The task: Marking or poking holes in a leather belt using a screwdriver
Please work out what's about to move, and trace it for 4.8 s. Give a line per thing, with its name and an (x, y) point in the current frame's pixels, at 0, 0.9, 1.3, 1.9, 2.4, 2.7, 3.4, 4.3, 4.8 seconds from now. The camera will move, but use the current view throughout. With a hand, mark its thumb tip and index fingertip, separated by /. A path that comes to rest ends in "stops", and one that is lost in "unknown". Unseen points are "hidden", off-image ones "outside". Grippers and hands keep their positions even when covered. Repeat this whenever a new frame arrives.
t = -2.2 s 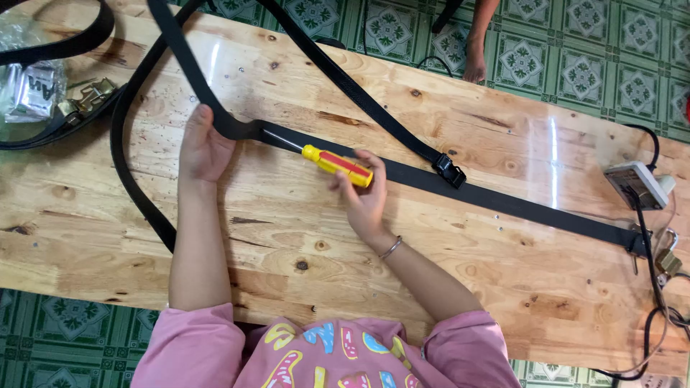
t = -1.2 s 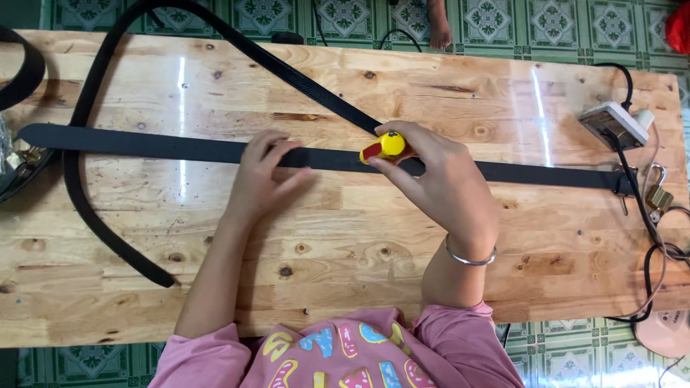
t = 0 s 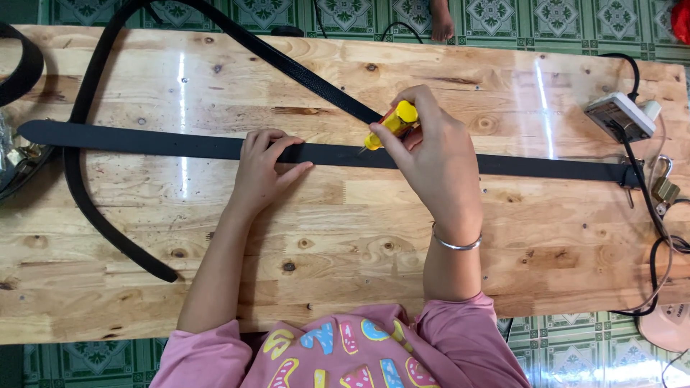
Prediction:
yellow and red screwdriver: (388, 128) (325, 133) (322, 135) (327, 133) (366, 129) (399, 137) (419, 143) (406, 141) (403, 143)
right hand: (373, 127)/(397, 114) (309, 153)/(324, 123) (305, 154)/(320, 124) (309, 152)/(322, 121) (346, 147)/(350, 130) (393, 148)/(403, 111) (435, 147)/(433, 129) (420, 140)/(418, 123) (406, 149)/(412, 126)

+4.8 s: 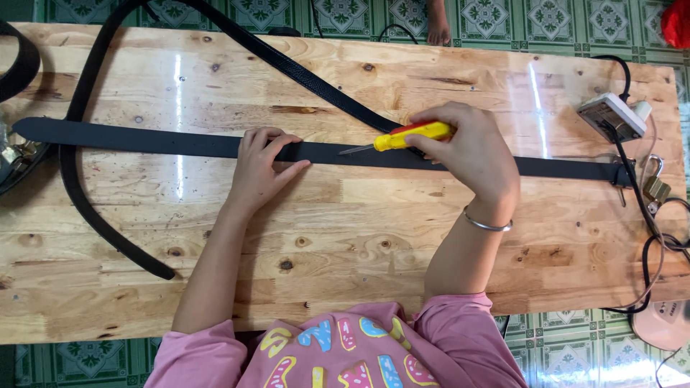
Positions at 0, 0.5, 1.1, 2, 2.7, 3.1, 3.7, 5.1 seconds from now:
yellow and red screwdriver: (401, 138) (357, 120) (402, 141) (406, 142) (420, 144) (405, 132) (386, 139) (431, 142)
right hand: (405, 145)/(410, 122) (334, 136)/(350, 114) (405, 153)/(404, 129) (410, 153)/(409, 130) (425, 153)/(428, 133) (403, 137)/(408, 97) (381, 152)/(391, 123) (453, 143)/(452, 124)

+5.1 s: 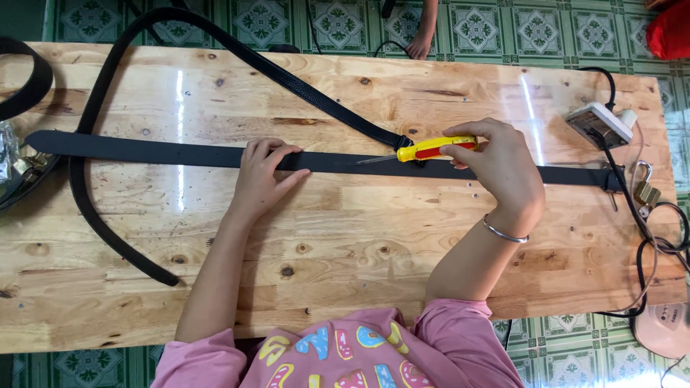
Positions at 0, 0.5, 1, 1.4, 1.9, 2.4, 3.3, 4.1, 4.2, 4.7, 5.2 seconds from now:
yellow and red screwdriver: (425, 150) (437, 154) (404, 147) (400, 148) (385, 155) (366, 158) (379, 192) (464, 197) (470, 191) (487, 178) (465, 174)
matte black belt with pin buckle: (327, 163) (327, 163) (327, 163) (327, 163) (327, 163) (327, 163) (322, 176) (261, 170) (258, 169) (276, 170) (281, 170)
left hand: (305, 171)/(298, 151) (306, 171)/(299, 152) (305, 171)/(298, 151) (305, 171)/(299, 152) (305, 171)/(298, 151) (305, 172)/(298, 151) (309, 173)/(297, 171) (236, 146)/(230, 144) (236, 145)/(230, 144) (239, 144)/(235, 143) (241, 142)/(236, 143)
right hand: (446, 151)/(445, 132) (457, 155)/(458, 137) (419, 148)/(422, 125) (411, 149)/(409, 129) (389, 160)/(386, 139) (359, 171)/(358, 128) (384, 206)/(381, 154) (462, 197)/(469, 183) (474, 190)/(487, 174) (487, 185)/(495, 169) (464, 179)/(471, 166)

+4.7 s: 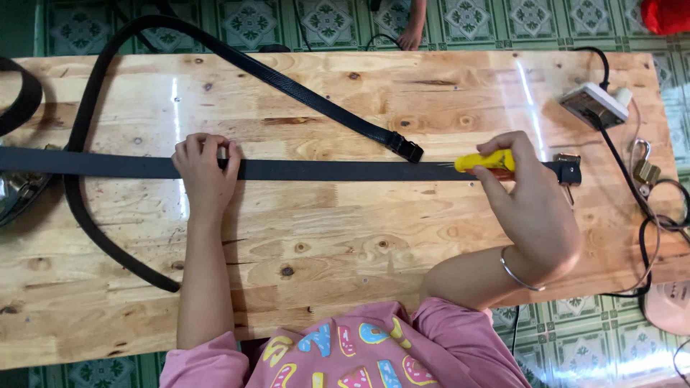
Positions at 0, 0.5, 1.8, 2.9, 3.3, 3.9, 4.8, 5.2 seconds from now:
yellow and red screwdriver: (479, 163) (455, 160) (465, 153) (451, 149) (445, 156) (441, 151) (441, 140) (437, 132)
left hand: (231, 146)/(226, 145) (232, 144)/(228, 145) (298, 173)/(294, 167) (331, 190)/(328, 159) (330, 190)/(328, 158) (319, 181)/(326, 158) stops
right hand: (478, 169)/(486, 153) (455, 165)/(462, 152) (477, 136)/(490, 138) (469, 154)/(463, 131) (459, 163)/(451, 140) (451, 156)/(454, 121) (438, 131)/(455, 99) (431, 114)/(439, 95)

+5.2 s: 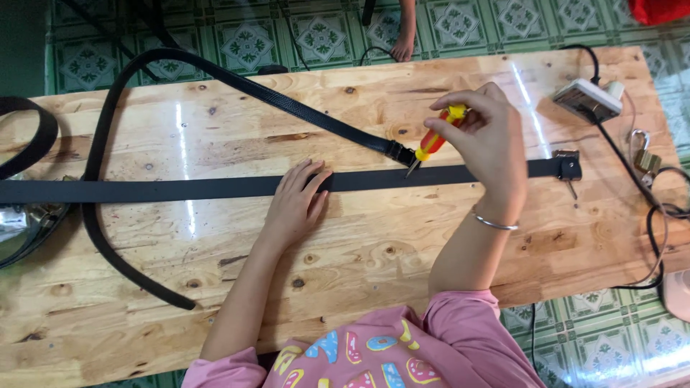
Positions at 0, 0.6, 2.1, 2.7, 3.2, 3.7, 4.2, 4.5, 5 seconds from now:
yellow and red screwdriver: (434, 138) (440, 153) (438, 152) (448, 150) (466, 157) (462, 151) (471, 148) (491, 161) (508, 161)
right hand: (427, 122)/(434, 104) (442, 157)/(444, 127) (441, 143)/(444, 129) (446, 158)/(453, 126) (466, 159)/(472, 142) (459, 154)/(467, 134) (465, 136)/(475, 129) (493, 140)/(510, 138) (513, 142)/(531, 142)

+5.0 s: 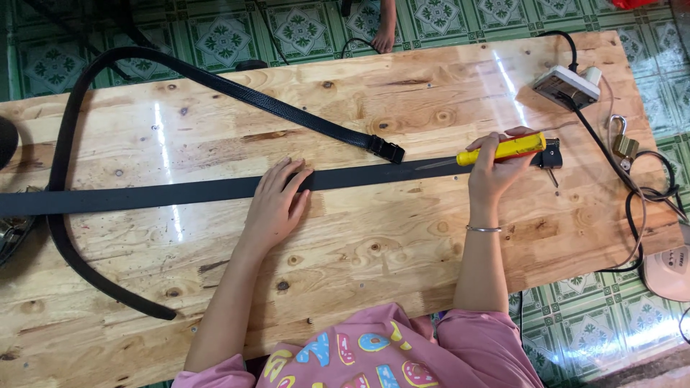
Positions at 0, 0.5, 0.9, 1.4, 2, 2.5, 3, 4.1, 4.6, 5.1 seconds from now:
yellow and red screwdriver: (488, 152) (486, 155) (469, 162) (449, 176) (435, 186) (441, 193) (457, 179) (460, 176) (438, 163) (383, 152)
right hand: (493, 133)/(510, 132) (485, 136)/(503, 135) (459, 144)/(469, 143) (432, 160)/(438, 161) (424, 165)/(429, 172) (423, 173)/(430, 176) (443, 160)/(456, 168) (443, 157)/(458, 161) (407, 154)/(414, 162) (362, 160)/(386, 155)

